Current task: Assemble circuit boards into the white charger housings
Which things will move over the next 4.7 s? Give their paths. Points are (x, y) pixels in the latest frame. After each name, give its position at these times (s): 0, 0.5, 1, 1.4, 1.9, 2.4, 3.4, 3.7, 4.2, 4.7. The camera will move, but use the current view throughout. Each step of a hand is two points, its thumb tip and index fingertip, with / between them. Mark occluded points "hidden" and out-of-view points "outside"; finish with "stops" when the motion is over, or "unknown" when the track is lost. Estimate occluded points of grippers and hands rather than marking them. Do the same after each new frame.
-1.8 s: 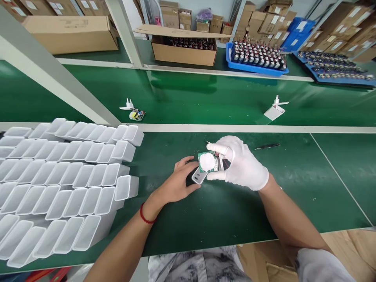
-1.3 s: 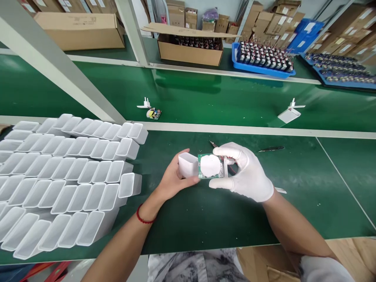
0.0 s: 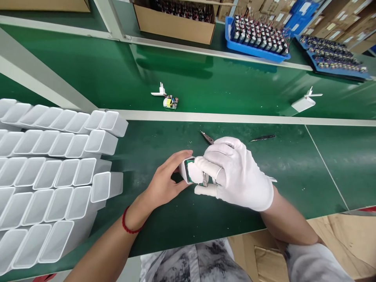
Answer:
white charger housing: (187, 171) (187, 171) (188, 172) (189, 173) (186, 167) (168, 181) (162, 173) (170, 172) (158, 177) (182, 156)
circuit board with white plug: (196, 172) (194, 171) (195, 173) (195, 174) (187, 167) (186, 171) (193, 161) (194, 164) (187, 156) (204, 134)
left hand: (193, 178)/(194, 156) (191, 177)/(194, 157) (188, 177)/(195, 157) (192, 181)/(197, 161) (195, 180)/(191, 155) (192, 180)/(184, 160) (181, 163)/(187, 147) (182, 165)/(188, 149) (174, 155)/(182, 145) (173, 160)/(187, 153)
right hand: (195, 183)/(204, 171) (194, 181)/(201, 169) (195, 178)/(200, 168) (195, 179)/(201, 171) (191, 195)/(191, 153) (194, 178)/(192, 145) (184, 166)/(180, 159) (185, 168)/(183, 157) (192, 174)/(186, 155) (204, 147)/(196, 141)

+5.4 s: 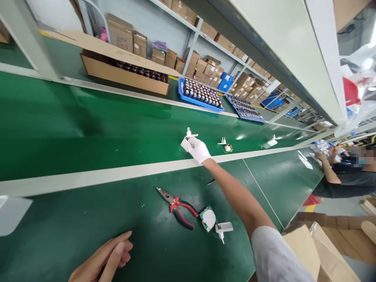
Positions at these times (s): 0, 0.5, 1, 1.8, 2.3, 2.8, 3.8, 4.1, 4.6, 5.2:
white charger housing: (188, 144) (203, 236) stops
white charger housing: (13, 215) (13, 215) (13, 215) (119, 228) (145, 219) (126, 234) (134, 241) (135, 246) (137, 247) (134, 235)
circuit board with white plug: (228, 147) (235, 147) (221, 150) outside (121, 264) outside outside outside outside outside
right hand: (185, 145)/(186, 140) (230, 147)/(234, 146) (229, 147)/(231, 142) (160, 229)/(145, 219) (153, 218)/(143, 208) (140, 255)/(138, 213) outside/(124, 261) outside/(114, 272) outside/(104, 280) outside/(126, 223)

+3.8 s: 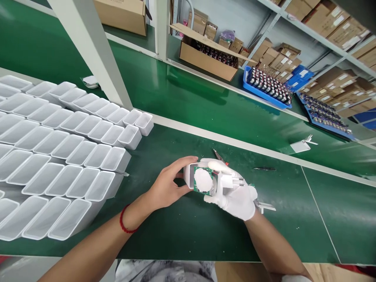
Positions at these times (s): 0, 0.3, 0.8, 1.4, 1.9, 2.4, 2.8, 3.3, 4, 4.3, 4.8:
white charger housing: (190, 175) (191, 178) (190, 179) (190, 171) (197, 182) (198, 180) (197, 174) (197, 174) (200, 176) (199, 182) (198, 158)
circuit board with white plug: (204, 180) (202, 179) (196, 178) (194, 169) (201, 180) (204, 178) (202, 173) (202, 173) (206, 171) (208, 165) (204, 141)
left hand: (196, 184)/(198, 161) (198, 186)/(199, 164) (195, 185)/(199, 164) (196, 184)/(194, 160) (201, 188)/(201, 169) (200, 184)/(199, 169) (199, 182)/(191, 161) (199, 182)/(194, 163) (200, 180)/(196, 161) (204, 189)/(198, 159) (197, 180)/(197, 167)
right hand: (208, 197)/(208, 164) (206, 193)/(203, 165) (207, 178)/(195, 169) (192, 202)/(204, 150) (195, 185)/(193, 157) (201, 176)/(193, 158) (201, 169)/(189, 157) (200, 176)/(192, 161) (203, 168)/(194, 159) (205, 168)/(201, 158) (221, 149)/(216, 144)

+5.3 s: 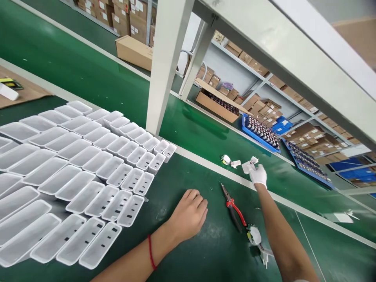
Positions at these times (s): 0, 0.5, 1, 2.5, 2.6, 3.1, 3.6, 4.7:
white charger housing: (247, 167) (292, 191) stops
circuit board with white plug: (253, 161) (295, 188) stops
white charger housing: (157, 163) (157, 163) (174, 171) (208, 209) (209, 209) (209, 212) (209, 211) (210, 217)
circuit board with white plug: (226, 160) (230, 165) (257, 207) (212, 212) (213, 213) (210, 215) (210, 215) (210, 220)
left hand: (205, 208)/(206, 205) (185, 184)/(184, 171) (173, 185)/(179, 180) (212, 219)/(218, 199) (211, 220)/(218, 199) (212, 221)/(221, 202) (210, 221)/(219, 201) (213, 226)/(222, 205)
right hand: (249, 164)/(252, 162) (229, 163)/(232, 160) (231, 193)/(232, 178) (219, 225)/(222, 207) (224, 222)/(224, 208) (223, 222)/(222, 211) (226, 220)/(224, 214) (227, 227)/(225, 222)

